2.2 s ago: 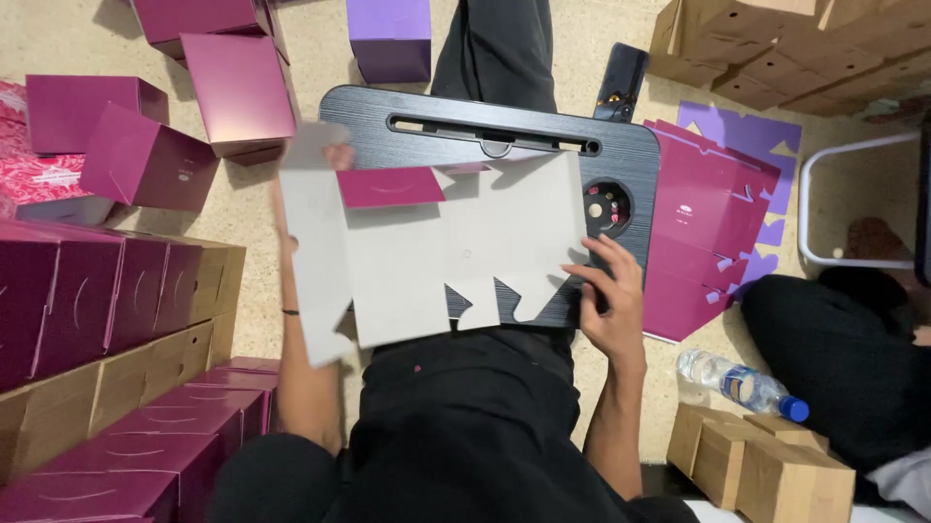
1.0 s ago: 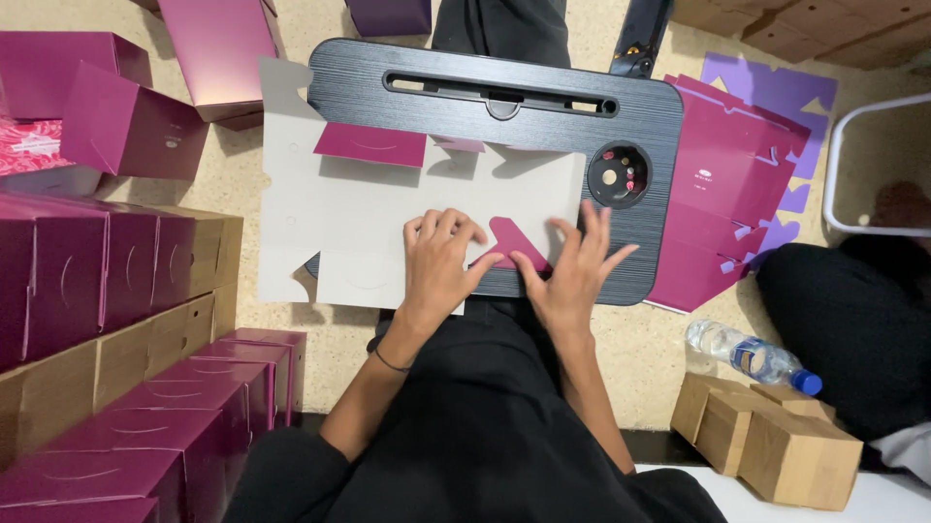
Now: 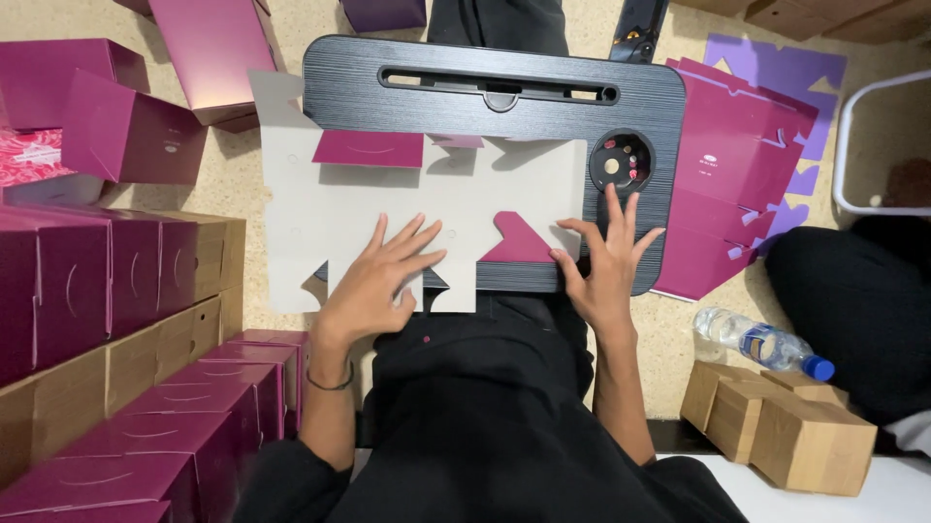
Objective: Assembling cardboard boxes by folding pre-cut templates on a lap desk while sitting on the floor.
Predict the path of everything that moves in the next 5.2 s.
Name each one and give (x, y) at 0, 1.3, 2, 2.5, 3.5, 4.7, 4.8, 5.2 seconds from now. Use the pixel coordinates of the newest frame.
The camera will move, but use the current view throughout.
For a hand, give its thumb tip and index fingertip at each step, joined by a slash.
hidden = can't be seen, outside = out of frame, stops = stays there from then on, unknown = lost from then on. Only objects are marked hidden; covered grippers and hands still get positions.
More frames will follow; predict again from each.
magenta cardboard box template: (429, 218) (480, 201) (477, 196) (477, 200) (479, 207) (524, 196) stops
left hand: (405, 293)/(449, 257) (508, 243)/(494, 199) (498, 490)/(583, 510) outside outside (454, 283)/(464, 267) (455, 270)/(459, 257) (461, 239)/(442, 204)
right hand: (550, 247)/(559, 225) (519, 253)/(539, 247) (508, 251)/(535, 247) (507, 255)/(536, 252) (514, 253)/(542, 250) (526, 280)/(522, 261) (522, 268)/(522, 260) (510, 246)/(529, 235)

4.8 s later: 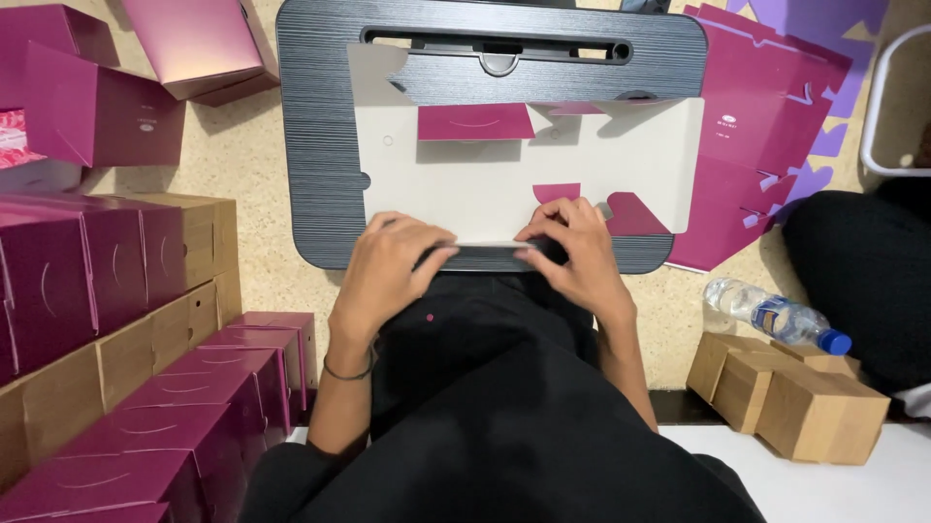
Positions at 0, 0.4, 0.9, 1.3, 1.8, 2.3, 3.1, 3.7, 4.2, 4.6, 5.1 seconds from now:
magenta cardboard box template: (524, 171) (524, 170) (523, 172) (524, 172) (555, 171) (613, 168) (602, 165) (602, 164) (604, 166) (587, 157) (533, 147)
left hand: (452, 254)/(456, 240) (457, 220)/(436, 183) (461, 221)/(449, 194) (402, 229)/(418, 212) (398, 235)/(440, 218) (441, 278)/(493, 208) (473, 218)/(445, 157) (472, 216)/(446, 166) (473, 218)/(448, 166) (423, 165)/(348, 110) (347, 169)/(354, 175)
right hand: (523, 249)/(523, 241) (511, 225)/(530, 214) (475, 228)/(518, 226) (496, 230)/(519, 231) (530, 225)/(548, 224) (579, 226)/(561, 230) (492, 228)/(517, 227) (476, 234)/(517, 226) (496, 237)/(520, 231) (485, 260)/(509, 242) (487, 268)/(506, 262)

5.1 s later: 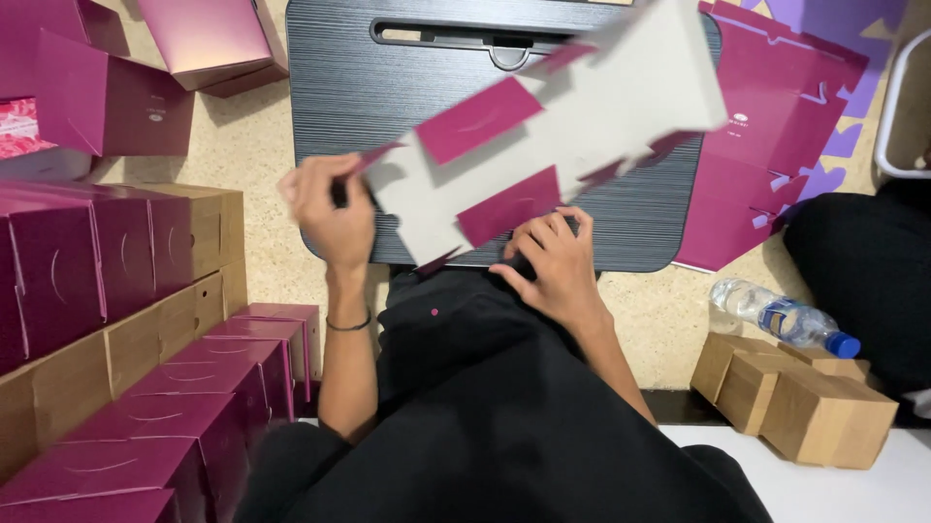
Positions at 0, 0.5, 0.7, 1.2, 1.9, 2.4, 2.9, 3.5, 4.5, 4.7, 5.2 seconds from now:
magenta cardboard box template: (541, 142) (444, 96) (493, 98) (512, 91) (471, 145) (467, 152) (467, 155) (475, 153) (501, 157) (536, 161) (493, 178)
left hand: (354, 161)/(361, 168) (345, 205)/(349, 219) (459, 221)/(464, 238) (466, 192)/(460, 160) (493, 210)/(490, 210) (488, 216)/(486, 223) (498, 220)/(497, 225) (439, 219)/(395, 172) (497, 224)/(505, 217) (522, 259)/(524, 229) (366, 181)/(375, 142)
right hand: (493, 263)/(512, 257) (521, 249)/(529, 260) (491, 269)/(528, 233) (558, 226)/(553, 232) (606, 226)/(605, 228) (586, 217)/(594, 216) (568, 217)/(569, 216) (599, 218)/(597, 215) (550, 240)/(546, 238) (543, 243)/(541, 239) (536, 298)/(537, 290)

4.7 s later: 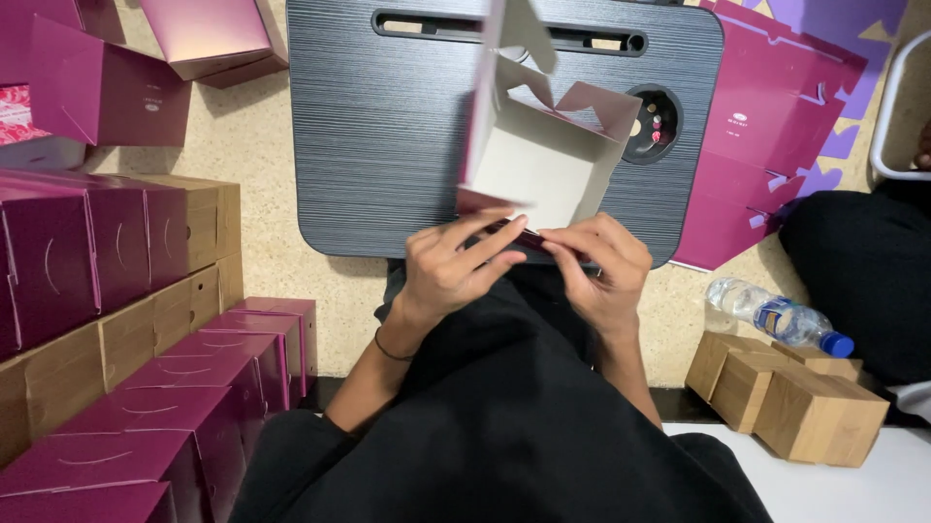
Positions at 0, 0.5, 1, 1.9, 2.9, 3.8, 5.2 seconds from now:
magenta cardboard box template: (538, 153) (495, 169) (453, 184) (507, 157) (521, 143) (524, 145) (529, 147)
left hand: (522, 251)/(525, 221) (366, 170)/(375, 130) (440, 270)/(446, 242) (475, 228)/(476, 221) (504, 203)/(502, 208) (516, 227)/(509, 210) (525, 223)/(525, 218)
right hand: (543, 235)/(542, 232) (536, 290)/(537, 282) (519, 273)/(504, 267) (538, 233)/(540, 220) (566, 217)/(570, 188) (542, 223)/(560, 200) (547, 227)/(549, 215)

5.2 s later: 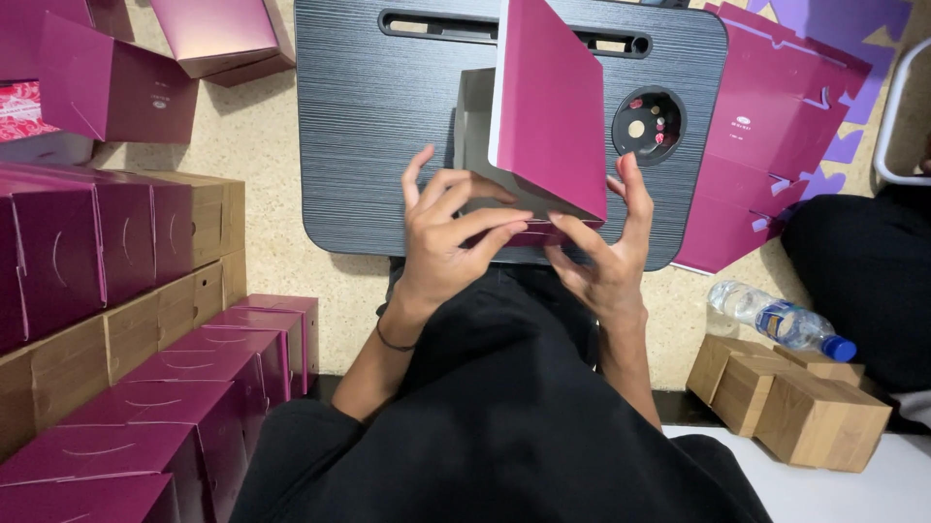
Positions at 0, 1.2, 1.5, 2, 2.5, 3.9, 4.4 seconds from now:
magenta cardboard box template: (532, 145) (560, 173) (559, 175) (578, 176) (578, 178) (573, 152) (577, 153)
left hand: (527, 220)/(527, 215) (470, 204)/(445, 163) (473, 207)/(460, 158) (493, 224)/(490, 190) (485, 158)/(498, 166) (514, 222)/(518, 213) (506, 216)/(513, 214)
right hand: (549, 225)/(552, 213) (623, 198)/(630, 171) (634, 240)/(681, 191) (644, 221)/(666, 194) (697, 184)/(682, 169) (637, 200)/(651, 200) (644, 196)/(646, 203)

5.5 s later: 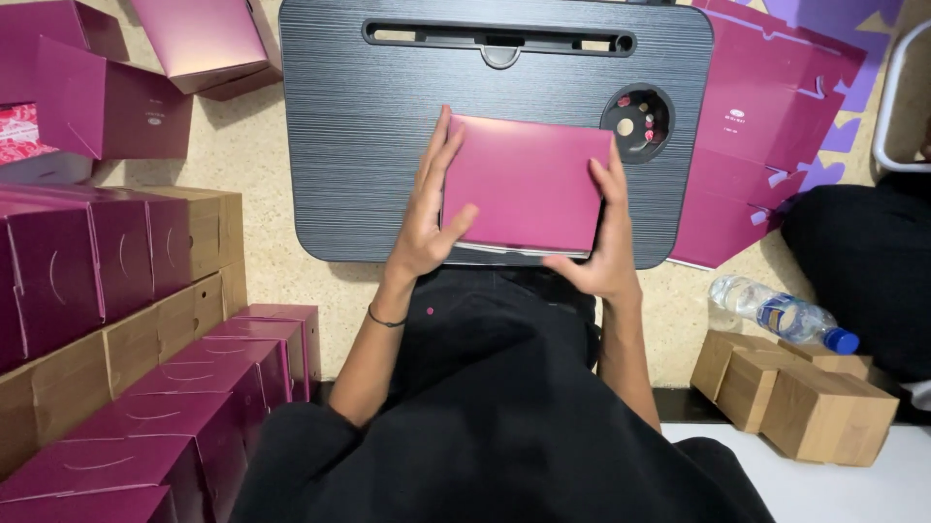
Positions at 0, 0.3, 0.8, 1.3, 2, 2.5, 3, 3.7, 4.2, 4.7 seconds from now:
magenta cardboard box template: (524, 186) (513, 186) (472, 276) (451, 289) (365, 323) (166, 256) (215, 270) (248, 249) (242, 290) (300, 287)
left hand: (480, 205)/(463, 127) (477, 207)/(447, 123) (444, 238)/(447, 223) (437, 234)/(443, 232) (338, 267)/(346, 255) (463, 430)/(478, 424) (461, 413)/(481, 408) (491, 427)/(510, 423) (488, 427)/(515, 415) (475, 241)/(484, 228)
right hand: (539, 263)/(595, 158) (534, 253)/(578, 166) (527, 249)/(535, 220) (526, 232)/(533, 227) (487, 302)/(492, 222) (242, 227)/(235, 176) (203, 247)/(192, 208) (286, 256)/(259, 227) (303, 312)/(261, 284) (608, 282)/(606, 265)

